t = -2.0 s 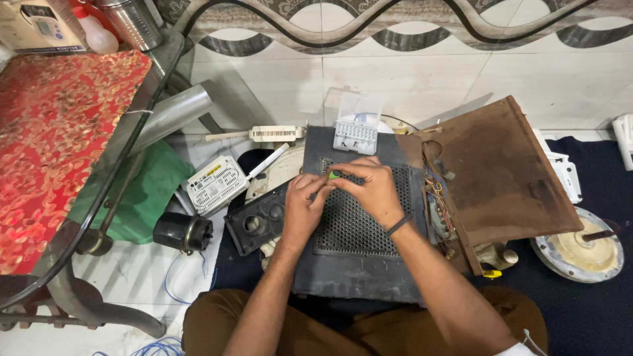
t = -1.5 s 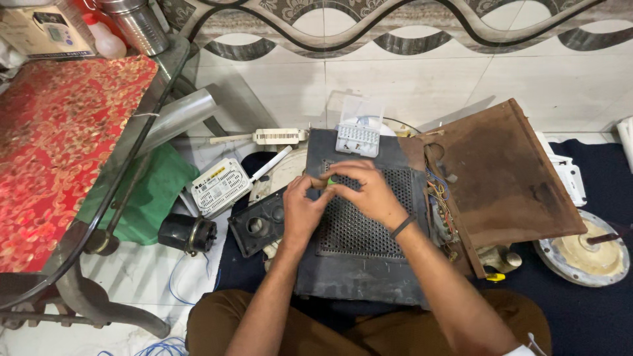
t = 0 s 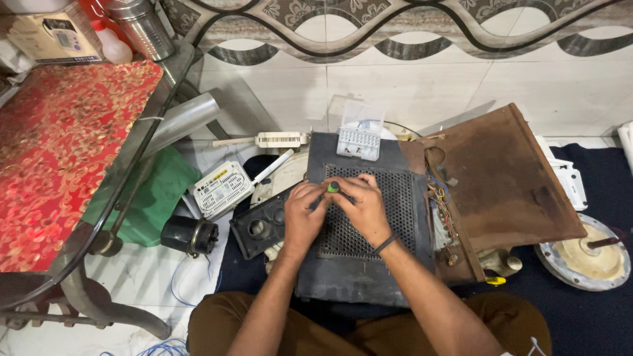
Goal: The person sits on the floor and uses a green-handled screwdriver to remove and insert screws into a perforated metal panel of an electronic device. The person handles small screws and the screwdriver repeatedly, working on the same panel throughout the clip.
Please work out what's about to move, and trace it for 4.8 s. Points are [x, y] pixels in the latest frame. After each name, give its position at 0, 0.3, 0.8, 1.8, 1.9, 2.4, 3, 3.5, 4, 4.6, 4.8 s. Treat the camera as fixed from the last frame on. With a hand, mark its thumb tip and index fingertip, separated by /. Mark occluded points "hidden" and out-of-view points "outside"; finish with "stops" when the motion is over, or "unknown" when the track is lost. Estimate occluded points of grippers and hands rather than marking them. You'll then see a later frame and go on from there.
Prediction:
green-handled screwdriver: [331, 189] [334, 192] [333, 199] [386, 188] [386, 188] [383, 190] [379, 188] [380, 191] [380, 191] [378, 189] [375, 193]
left hand: [331, 196]/[326, 187] [333, 201]/[327, 191] [332, 207]/[328, 193] [335, 208]/[323, 183] [334, 208]/[324, 185] [333, 208]/[326, 187] [334, 208]/[329, 188] [335, 210]/[331, 189] [342, 206]/[331, 184] [350, 196]/[346, 172] [351, 179]/[349, 158]
right hand: [333, 195]/[330, 181] [333, 200]/[330, 192] [335, 203]/[331, 198] [394, 183]/[391, 179] [394, 183]/[391, 179] [390, 184]/[388, 181] [385, 181]/[383, 181] [386, 184]/[383, 183] [384, 187]/[380, 186] [377, 187]/[375, 183] [376, 188]/[374, 184]

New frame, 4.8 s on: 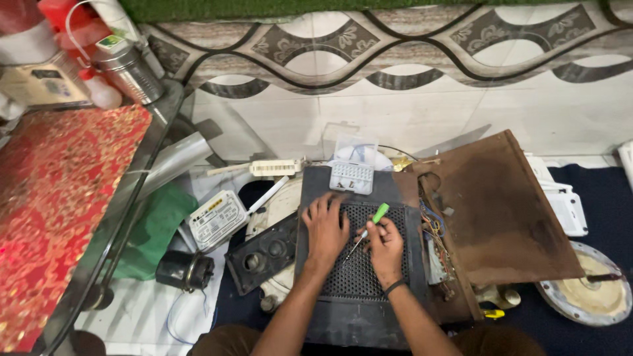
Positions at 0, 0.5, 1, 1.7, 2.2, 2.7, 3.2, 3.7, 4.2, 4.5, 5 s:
green-handled screwdriver: [369, 229] [367, 233] [368, 231] [370, 230] [370, 230] [369, 232] [369, 230] [358, 185] [339, 177] [337, 176] [324, 179]
left hand: [344, 218]/[342, 196] [348, 210]/[347, 195] [351, 191]/[344, 189] [345, 190]/[344, 187] [352, 191]/[341, 186] [313, 203]/[311, 200] [315, 204]/[314, 199] stops
right hand: [370, 225]/[368, 219] [369, 228]/[368, 222] [368, 228]/[367, 222] [368, 228]/[367, 223] [369, 228]/[367, 223] [371, 228]/[369, 222] [371, 225]/[370, 217] [354, 187]/[355, 180] [335, 181]/[337, 173] [332, 179]/[334, 174] [315, 184]/[325, 176]

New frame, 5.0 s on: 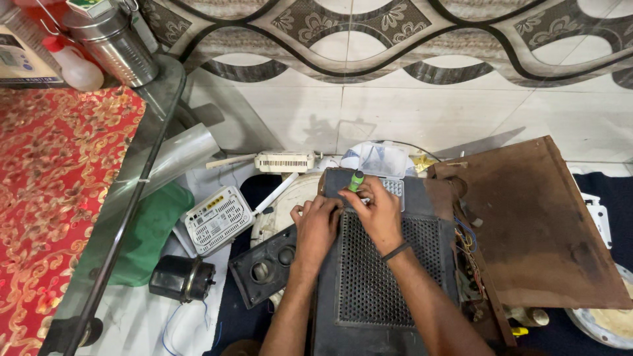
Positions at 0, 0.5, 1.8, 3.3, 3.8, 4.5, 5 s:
right hand: [344, 192]/[356, 183] [342, 191]/[361, 185] [346, 191]/[360, 187] [346, 196]/[340, 179] [346, 196]/[349, 192] [340, 189]/[361, 189] [350, 195]/[340, 183]

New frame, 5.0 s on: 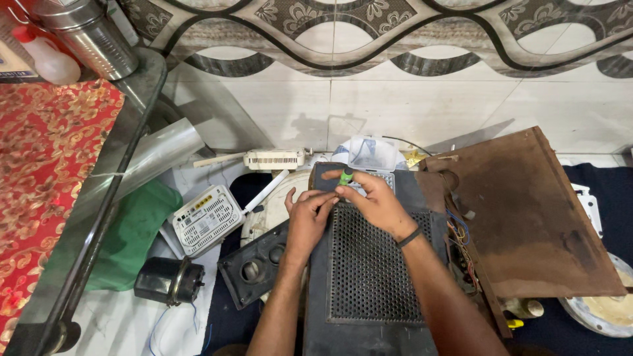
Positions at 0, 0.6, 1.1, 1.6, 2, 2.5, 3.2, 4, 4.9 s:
right hand: [339, 190]/[329, 178] [331, 195]/[339, 182] [339, 194]/[332, 183] [336, 188]/[351, 181] [344, 184]/[333, 171] [340, 186]/[340, 172] [338, 192]/[327, 182] [341, 187]/[328, 177] [344, 190]/[329, 178]

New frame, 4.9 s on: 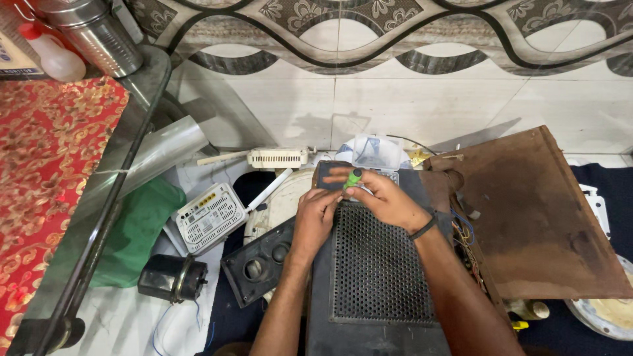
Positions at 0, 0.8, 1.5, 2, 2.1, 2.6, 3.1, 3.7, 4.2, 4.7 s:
right hand: [348, 190]/[334, 178] [349, 195]/[341, 165] [344, 185]/[341, 167] [349, 187]/[340, 170] [346, 186]/[342, 167] [341, 189]/[339, 171] [346, 192]/[338, 183] [349, 189]/[339, 157] [345, 187]/[348, 169] [348, 194]/[338, 163]

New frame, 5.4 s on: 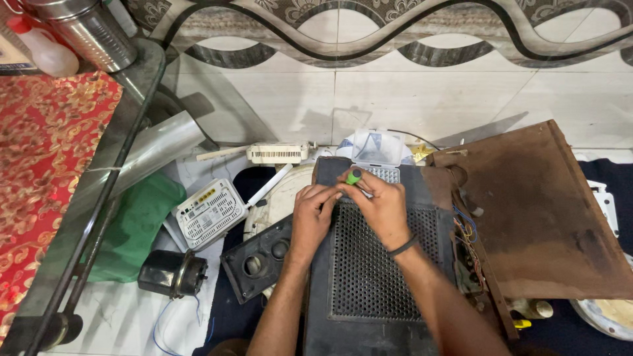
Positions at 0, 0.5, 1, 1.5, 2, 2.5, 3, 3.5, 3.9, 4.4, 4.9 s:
green-handled screwdriver: [351, 181] [350, 185] [349, 184] [344, 184] [348, 186] [429, 207] [446, 235] [436, 236] stops
left hand: [337, 196]/[339, 190] [340, 197]/[338, 191] [339, 197]/[338, 192] [336, 197]/[338, 191] [339, 200]/[335, 183] [350, 214]/[341, 192] [349, 218]/[342, 195] [365, 221]/[355, 198] [360, 200]/[362, 190] [350, 189]/[361, 186] [358, 188]/[359, 192]
right hand: [344, 186]/[346, 173] [343, 191]/[342, 178] [347, 190]/[342, 182] [343, 193]/[336, 178] [346, 193]/[341, 181] [437, 205]/[431, 195] [459, 234]/[451, 224] [451, 234]/[443, 223] stops

